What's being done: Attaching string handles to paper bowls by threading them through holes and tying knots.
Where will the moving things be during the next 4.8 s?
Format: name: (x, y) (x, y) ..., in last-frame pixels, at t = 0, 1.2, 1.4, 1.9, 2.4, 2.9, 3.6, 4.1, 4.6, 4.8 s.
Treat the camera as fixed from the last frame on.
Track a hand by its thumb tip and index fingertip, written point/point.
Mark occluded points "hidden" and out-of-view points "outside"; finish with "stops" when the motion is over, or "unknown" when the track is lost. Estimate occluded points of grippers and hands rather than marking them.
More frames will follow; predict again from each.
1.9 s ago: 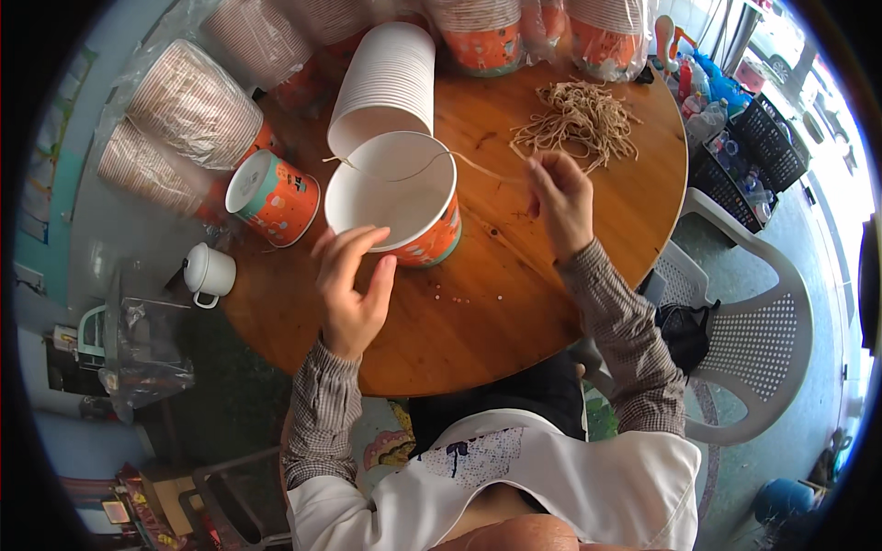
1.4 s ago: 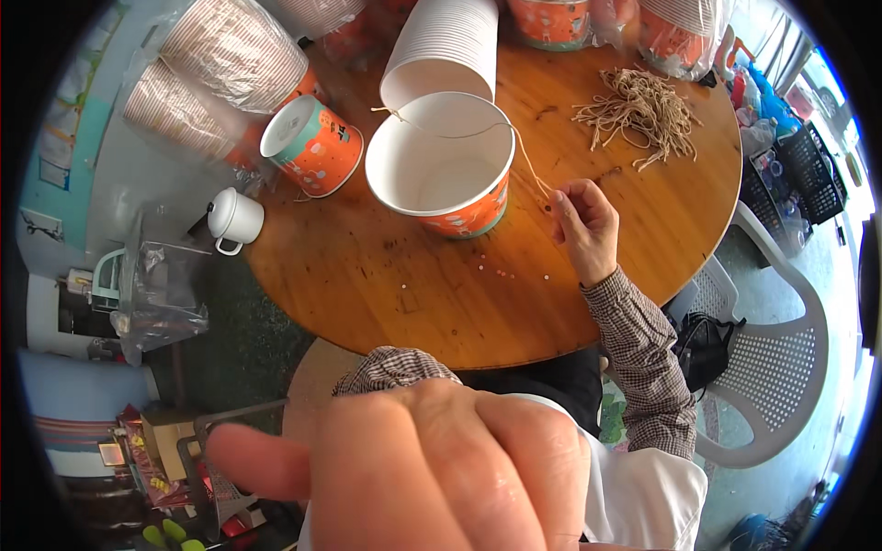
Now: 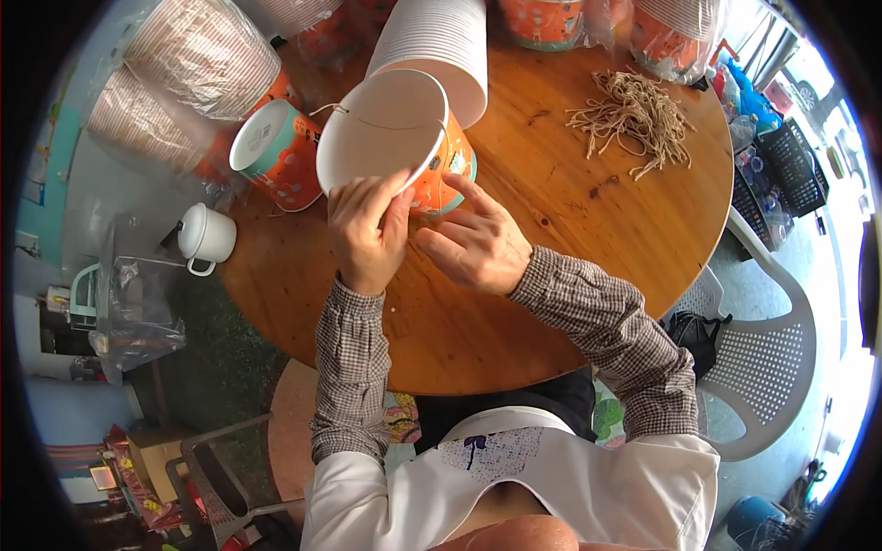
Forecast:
orange paper bowl with white inside: (393, 142) (389, 162) (389, 160) (385, 160) (389, 164) (392, 165) (425, 156) (436, 137) (452, 153) (450, 151)
piece of twine: (420, 125) (424, 147) (425, 148) (421, 146) (424, 147) (428, 157) (428, 176) (447, 147) (467, 145) (468, 147)
left hand: (411, 186)/(408, 169) (419, 203)/(422, 187) (415, 204)/(417, 189) (415, 203)/(410, 192) (422, 207)/(426, 180) (423, 213)/(422, 202) (435, 198)/(422, 200) (435, 199)/(445, 182) (439, 177)/(440, 174) (424, 166)/(427, 163)
right hand: (437, 241)/(432, 241) (436, 263)/(440, 256) (439, 267)/(442, 260) (459, 199)/(456, 199) (452, 197)/(453, 200) (454, 210)/(454, 194) (446, 228)/(450, 210) (459, 210)/(458, 200) (479, 195)/(475, 177) (496, 178)/(492, 164)

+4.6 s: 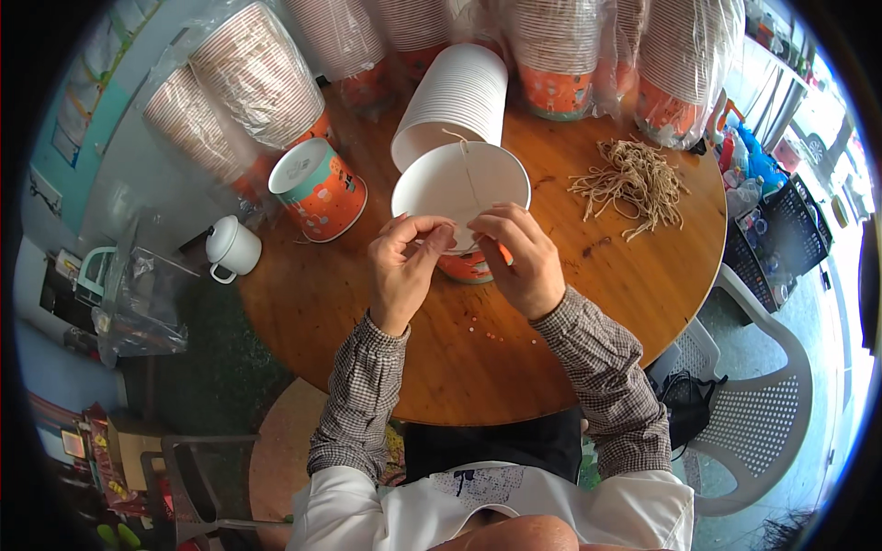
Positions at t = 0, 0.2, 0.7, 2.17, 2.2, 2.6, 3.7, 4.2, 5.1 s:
piece of twine: (474, 200) (474, 202) (495, 210) (473, 199) (472, 197) (470, 195) (462, 214) (484, 209) (487, 214)
left hand: (448, 225)/(449, 223) (437, 214)/(440, 213) (483, 251)/(482, 251) (488, 248)/(489, 245) (490, 250)/(491, 245) (488, 249)/(488, 249) (439, 220)/(451, 227) (482, 250)/(485, 245) (462, 234)/(468, 236)
right hand: (480, 244)/(477, 226) (495, 230)/(492, 217) (502, 229)/(493, 215) (498, 275)/(468, 222) (493, 276)/(468, 220) (473, 286)/(473, 219) (506, 241)/(501, 233) (493, 248)/(488, 238) (504, 246)/(506, 237)

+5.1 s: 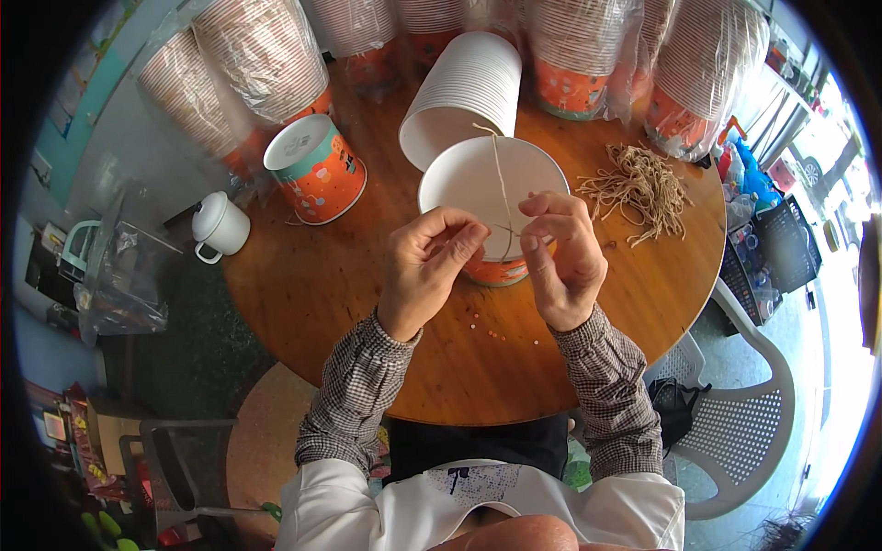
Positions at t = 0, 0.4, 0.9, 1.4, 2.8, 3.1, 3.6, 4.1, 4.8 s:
piece of twine: (507, 209) (506, 204) (493, 192) (495, 199) (491, 206) (497, 203) (499, 210) (507, 211) (514, 200)
left hand: (480, 228)/(484, 231) (504, 246)/(507, 235) (487, 229)/(494, 235) (488, 233)/(485, 235) (480, 232)/(489, 237) (492, 241)/(498, 240) (483, 246)/(478, 247) (491, 266)/(484, 265) (495, 243)/(498, 233)
right hand: (521, 244)/(526, 236) (508, 251)/(510, 243) (507, 237)/(501, 219) (503, 240)/(509, 229) (502, 245)/(505, 229) (503, 246)/(505, 232) (519, 223)/(521, 214) (528, 223)/(527, 216) (514, 238)/(512, 221)

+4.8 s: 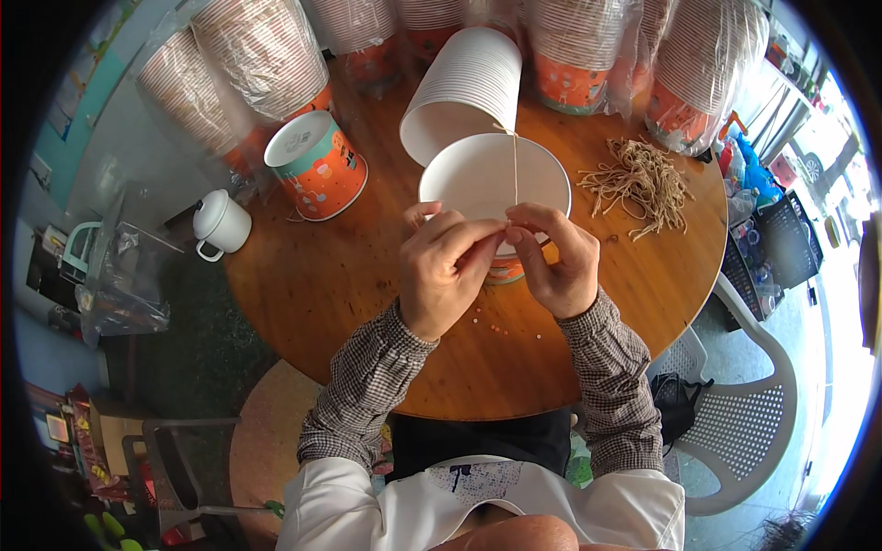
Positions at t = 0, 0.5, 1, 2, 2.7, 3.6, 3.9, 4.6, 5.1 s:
orange paper bowl with white inside: (495, 200) (496, 201) (504, 194) (303, 122) (295, 143) (311, 157) stops
piece of twine: (515, 193) (561, 193) (569, 181) hidden hidden hidden hidden hidden hidden
orange paper bowl with white inside: (446, 124) (446, 124) (446, 124) (446, 124) (446, 124) (462, 139) (466, 141) (454, 153) (450, 181)
left hand: (496, 236)/(500, 226) (489, 243)/(484, 243) (500, 246)/(497, 240) (271, 175)/(279, 167) (279, 148)/(247, 134) (420, 144)/(404, 142) (421, 149)/(408, 151) (406, 168)/(401, 158) (373, 161)/(368, 131)
right hand: (516, 231)/(513, 214) (590, 196)/(578, 171) (588, 177)/(584, 165) (529, 215)/(522, 195) (523, 219)/(517, 202) (508, 155)/(522, 151) (513, 151)/(527, 153) (539, 164)/(532, 159) (611, 211)/(610, 207)

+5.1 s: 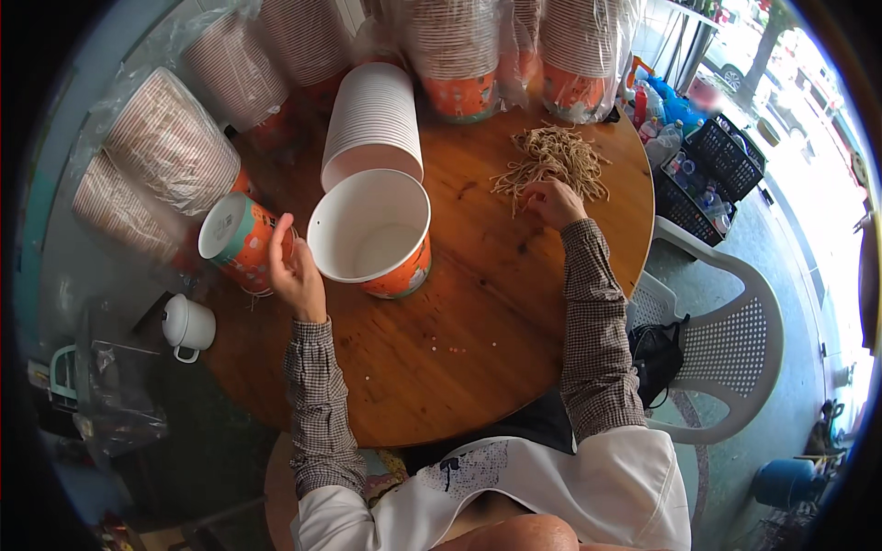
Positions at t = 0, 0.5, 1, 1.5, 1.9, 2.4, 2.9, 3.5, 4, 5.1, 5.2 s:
orange paper bowl with white inside: (372, 231) (372, 231) (372, 231) (372, 231) (372, 231) (365, 222) (365, 236) (370, 234) (374, 236) (383, 251) (392, 251)
piece of twine: hidden (524, 213) (519, 223) (513, 224) (511, 229) (515, 226) (505, 227) (500, 225) (489, 215) (463, 273) (466, 280)
left hand: (300, 237)/(287, 211) (466, 269)/(470, 289) (468, 270)/(466, 282) (466, 273)/(463, 274) (460, 274)/(457, 271) (427, 240)/(412, 214) (412, 256)/(414, 231) (421, 260)/(419, 248) (416, 266)/(407, 262) (424, 233)/(424, 234) (444, 241)/(442, 234)
right hand: (532, 202)/(531, 199) (500, 254)/(500, 251) (484, 277)/(484, 270) (478, 271)/(481, 264) (474, 272)/(474, 272) (455, 234)/(453, 238) (436, 246)/(432, 248) (429, 252)/(433, 247) (546, 179)/(546, 178) (478, 286)/(473, 279) (486, 288)/(480, 279)

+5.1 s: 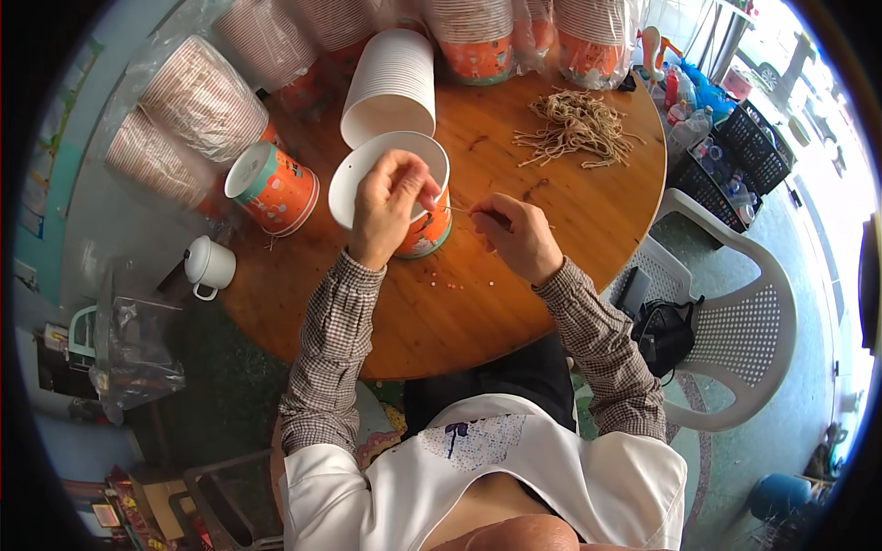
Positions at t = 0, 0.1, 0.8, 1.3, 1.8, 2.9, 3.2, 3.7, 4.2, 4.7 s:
orange paper bowl with white inside: (393, 190) (400, 189) (429, 191) (426, 190) (424, 190) (420, 194) stops
piece of twine: (462, 208) (463, 213) (495, 205) (482, 208) (478, 205) (460, 205) (473, 218) (473, 231) (475, 238) (469, 232)
left hand: (425, 166)/(426, 169) (443, 174)/(443, 170) (469, 208)/(474, 209) (468, 200)/(473, 207) (470, 200)/(475, 205) (449, 185)/(453, 184) (453, 195)/(453, 201) (452, 194)/(452, 203) (456, 195)/(469, 198) (451, 195)/(453, 190)
right hand: (477, 222)/(473, 217) (482, 222)/(477, 214) (494, 190)/(493, 177) (484, 210)/(487, 196) (483, 207)/(483, 193) (472, 185)/(479, 182) (488, 183)/(496, 179) (479, 215)/(484, 209) (461, 184)/(467, 189) (464, 206)/(466, 205)

